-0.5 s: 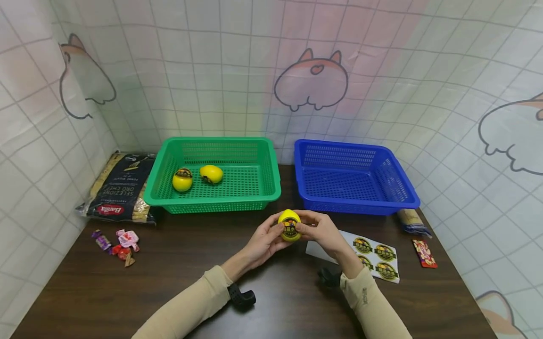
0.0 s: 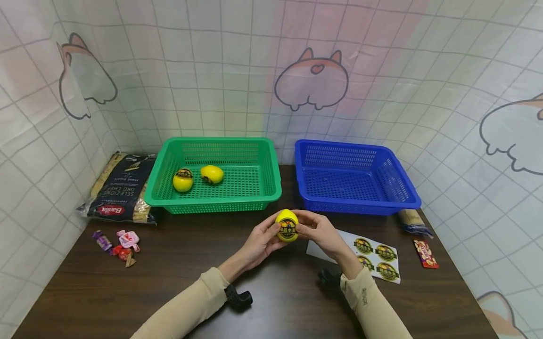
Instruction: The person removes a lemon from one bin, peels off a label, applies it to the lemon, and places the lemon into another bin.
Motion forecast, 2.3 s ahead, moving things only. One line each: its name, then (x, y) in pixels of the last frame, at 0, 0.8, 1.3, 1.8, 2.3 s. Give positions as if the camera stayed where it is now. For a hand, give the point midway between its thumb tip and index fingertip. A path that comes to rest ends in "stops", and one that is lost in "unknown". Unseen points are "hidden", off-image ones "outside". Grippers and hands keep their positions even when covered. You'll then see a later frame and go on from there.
yellow lemon with a round label: (287, 225) (253, 171) (236, 134) (233, 156) (234, 171)
left hand: (281, 213) (249, 162) (233, 127) (233, 148) (238, 163)
right hand: (289, 215) (280, 189) stops

